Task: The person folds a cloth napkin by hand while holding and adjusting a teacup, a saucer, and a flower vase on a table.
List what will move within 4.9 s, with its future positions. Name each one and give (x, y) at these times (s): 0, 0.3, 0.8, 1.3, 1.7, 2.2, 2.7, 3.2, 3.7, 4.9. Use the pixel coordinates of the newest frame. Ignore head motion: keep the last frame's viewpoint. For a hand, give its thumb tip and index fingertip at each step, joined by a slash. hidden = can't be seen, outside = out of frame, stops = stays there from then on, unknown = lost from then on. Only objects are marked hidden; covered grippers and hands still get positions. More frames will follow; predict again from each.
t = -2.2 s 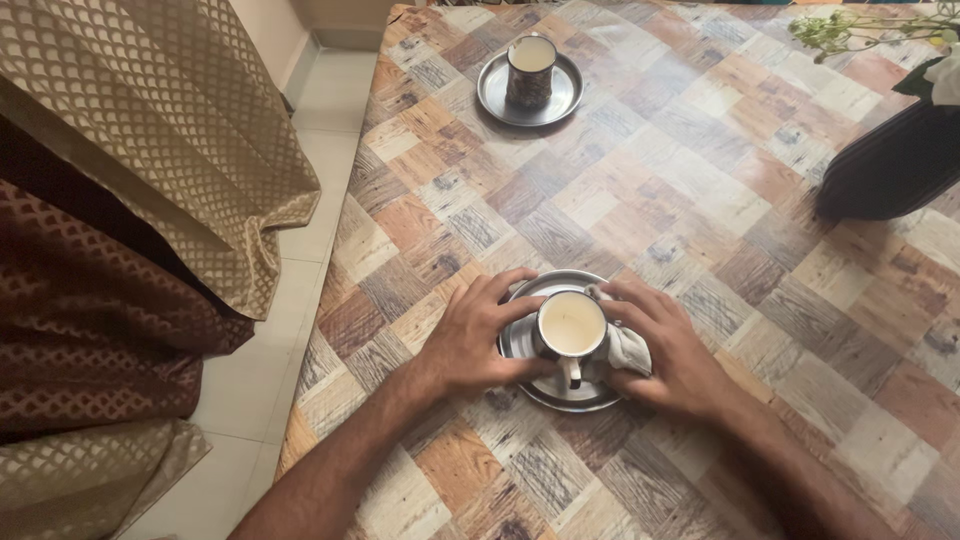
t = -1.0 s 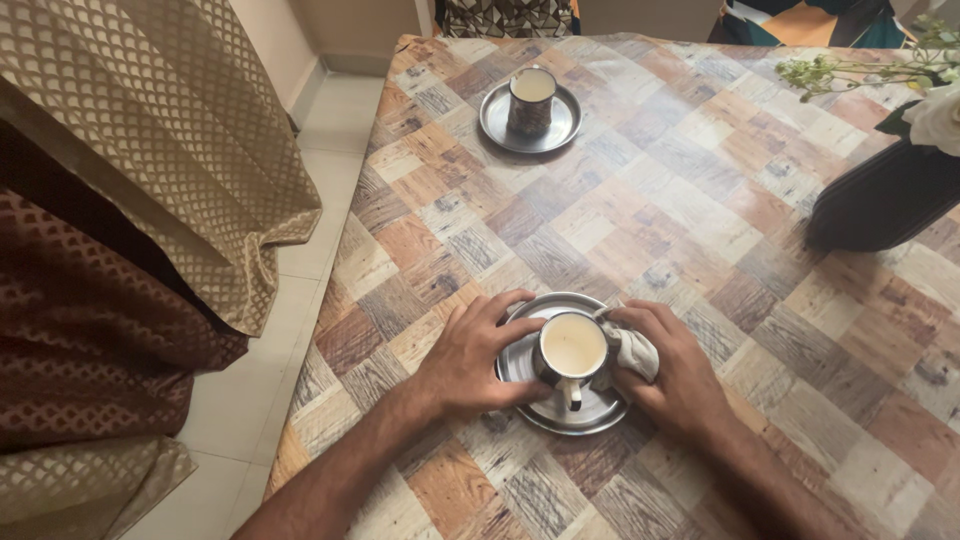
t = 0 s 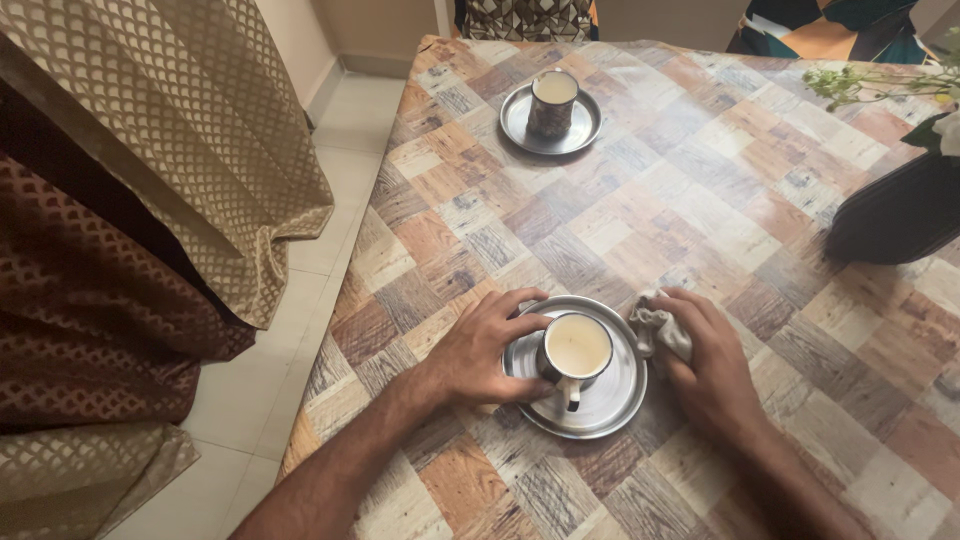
white cloth napkin: (660, 330) (674, 337) (635, 375) (620, 390) (643, 359) (651, 336) (637, 346) (638, 355) (646, 345) (616, 307)
left hand: (545, 397)/(548, 325) (545, 397)/(547, 323) (550, 401)/(550, 327) (547, 395)/(551, 320) (549, 396)/(556, 324) (549, 398)/(553, 323) (548, 397)/(554, 322) (550, 394)/(554, 321) (550, 397)/(556, 324) (583, 293)/(584, 255)
right hand: (659, 345)/(655, 307) (671, 338)/(670, 313) (612, 387)/(618, 346) (627, 406)/(617, 351) (622, 380)/(641, 346) (662, 350)/(669, 317) (629, 365)/(640, 340) (627, 376)/(630, 336) (644, 356)/(648, 338) (637, 338)/(649, 309)

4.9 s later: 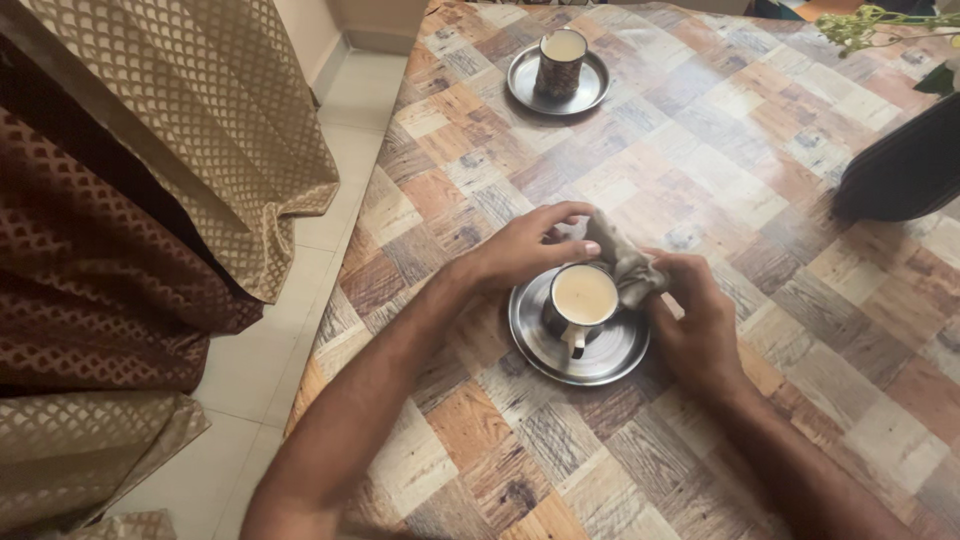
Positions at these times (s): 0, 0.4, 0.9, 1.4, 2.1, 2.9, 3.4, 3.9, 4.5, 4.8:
white cloth napkin: (626, 264) (591, 239) (556, 248) (535, 257) (527, 263) (512, 245) (554, 232) (587, 231) (593, 231) (652, 247)
left hand: (592, 249)/(593, 213) (567, 206)/(565, 202) (524, 266)/(516, 273) (523, 278)/(511, 219) (517, 277)/(511, 245) (497, 250)/(491, 230) (536, 253)/(541, 215) (556, 256)/(582, 236) (556, 266)/(578, 225) (539, 302)/(558, 231)
right hand: (646, 295)/(659, 266) (631, 295)/(656, 239) (618, 301)/(628, 256) (615, 309)/(620, 265) (610, 315)/(617, 275) (610, 317)/(618, 277) (615, 308)/(625, 258) (622, 307)/(612, 266) (619, 302)/(627, 246) (667, 275)/(683, 249)

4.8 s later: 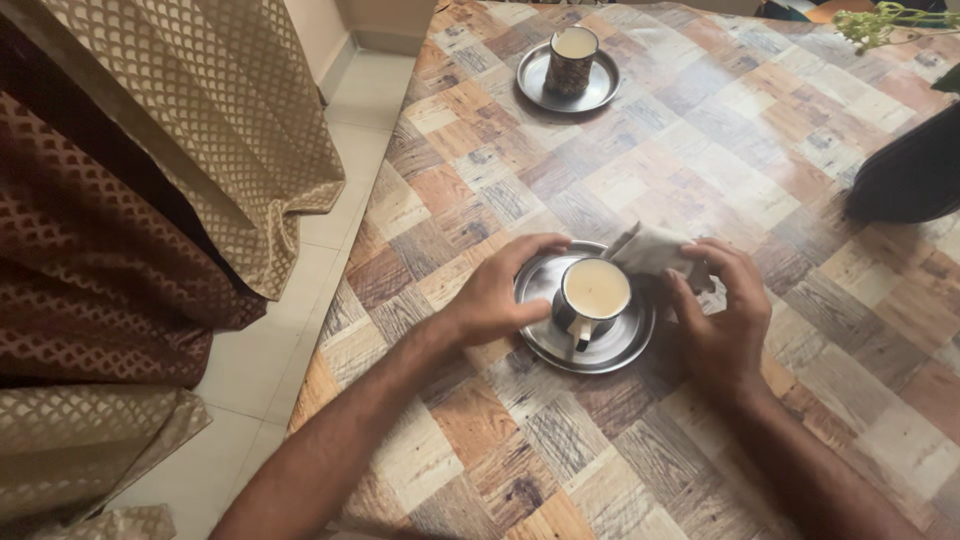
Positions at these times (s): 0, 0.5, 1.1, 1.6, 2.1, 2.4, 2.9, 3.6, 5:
white cloth napkin: (657, 252) (631, 268) (630, 320) (613, 340) (620, 338) (621, 333) (640, 283) (630, 275) (633, 274)
left hand: (544, 309)/(562, 237) (571, 349)/(575, 268) (561, 342)/(568, 265) (561, 341)/(573, 263) (570, 338)/(573, 267) (566, 341)/(573, 265) stops
right hand: (673, 281)/(689, 254) (644, 307)/(643, 279) (648, 349)/(633, 335) (609, 373)/(609, 344) (608, 366)/(607, 341) (610, 365)/(607, 348) (625, 325)/(635, 304) (620, 322)/(623, 292) (622, 321)/(628, 286)

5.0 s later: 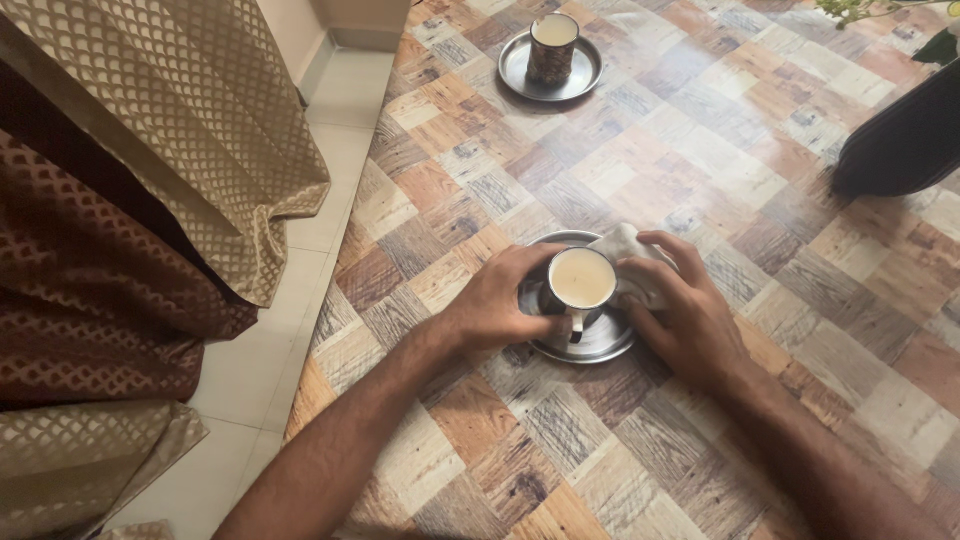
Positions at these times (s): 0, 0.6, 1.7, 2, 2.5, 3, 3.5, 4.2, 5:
white cloth napkin: (630, 258) (634, 260) (641, 259) (643, 253) (602, 207) (574, 110) (579, 92) (582, 95) (592, 76)
left hand: (566, 333)/(569, 251) (548, 326)/(568, 242) (563, 167)/(560, 154) (563, 154)/(556, 145) (577, 163)/(560, 147) (573, 157)/(545, 145) (566, 158)/(540, 146) (536, 109)/(528, 97) (536, 111)/(530, 103)
right hand: (620, 306)/(625, 270) (624, 306)/(626, 269) (645, 290)/(643, 256) (652, 284)/(649, 255) (613, 226)/(610, 200) (574, 117)/(573, 90) (579, 102)/(585, 84) (584, 112)/(589, 82) (587, 88)/(610, 58)

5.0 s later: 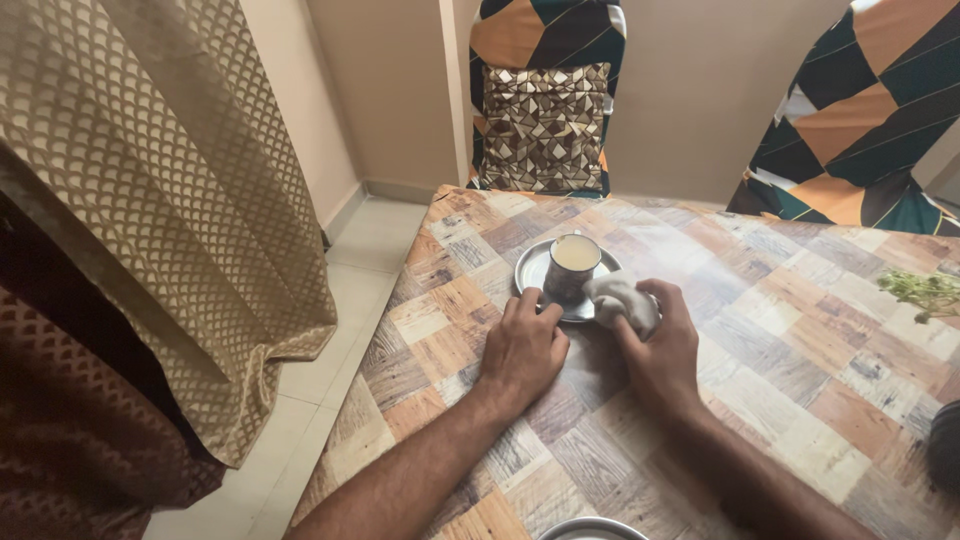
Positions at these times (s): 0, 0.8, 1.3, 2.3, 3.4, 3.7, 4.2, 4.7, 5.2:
white cloth napkin: (622, 303) (625, 307) (638, 299) (630, 317) (625, 307) (629, 303) (625, 302) (618, 318) (644, 299)
dark patterned teacup: (571, 268) (574, 273) (574, 278) (574, 279) (575, 281) (575, 282) (576, 281) (575, 284) (567, 288)
left hand: (560, 331)/(553, 320) (561, 331)/(550, 320) (556, 333)/(549, 318) (551, 325)/(537, 309) (580, 304)/(565, 325) outside (654, 413)/(663, 427) (533, 304)/(527, 293) (545, 321)/(539, 312)
right hand: (617, 315)/(642, 287) (643, 315)/(644, 293) (636, 311)/(654, 286) (631, 321)/(640, 310) (618, 321)/(637, 296) (622, 318)/(641, 293) (619, 320)/(637, 289) (616, 328)/(623, 311) (646, 305)/(662, 287)

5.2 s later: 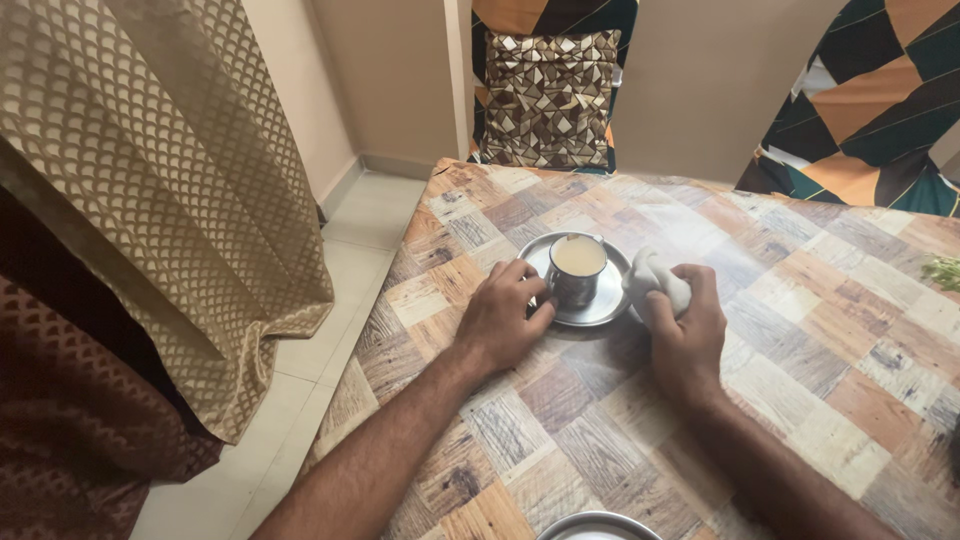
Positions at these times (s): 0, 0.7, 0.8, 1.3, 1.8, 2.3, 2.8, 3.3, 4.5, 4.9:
white cloth napkin: (655, 285) (629, 293) (629, 293) (629, 292) (626, 292) (650, 279) (630, 291) stops
left hand: (550, 305)/(545, 296) (553, 310)/(543, 269) (554, 309)/(543, 269) (556, 311)/(539, 236) (567, 316)/(543, 270) (556, 306)/(538, 269) (556, 308)/(533, 261) (560, 312)/(533, 270) stops
right hand: (657, 291)/(674, 273) (626, 303)/(641, 281) (627, 300)/(641, 281) (626, 301)/(640, 281) (621, 302)/(636, 281) (648, 296)/(668, 267) (628, 303)/(643, 275) (622, 307)/(638, 280) stops

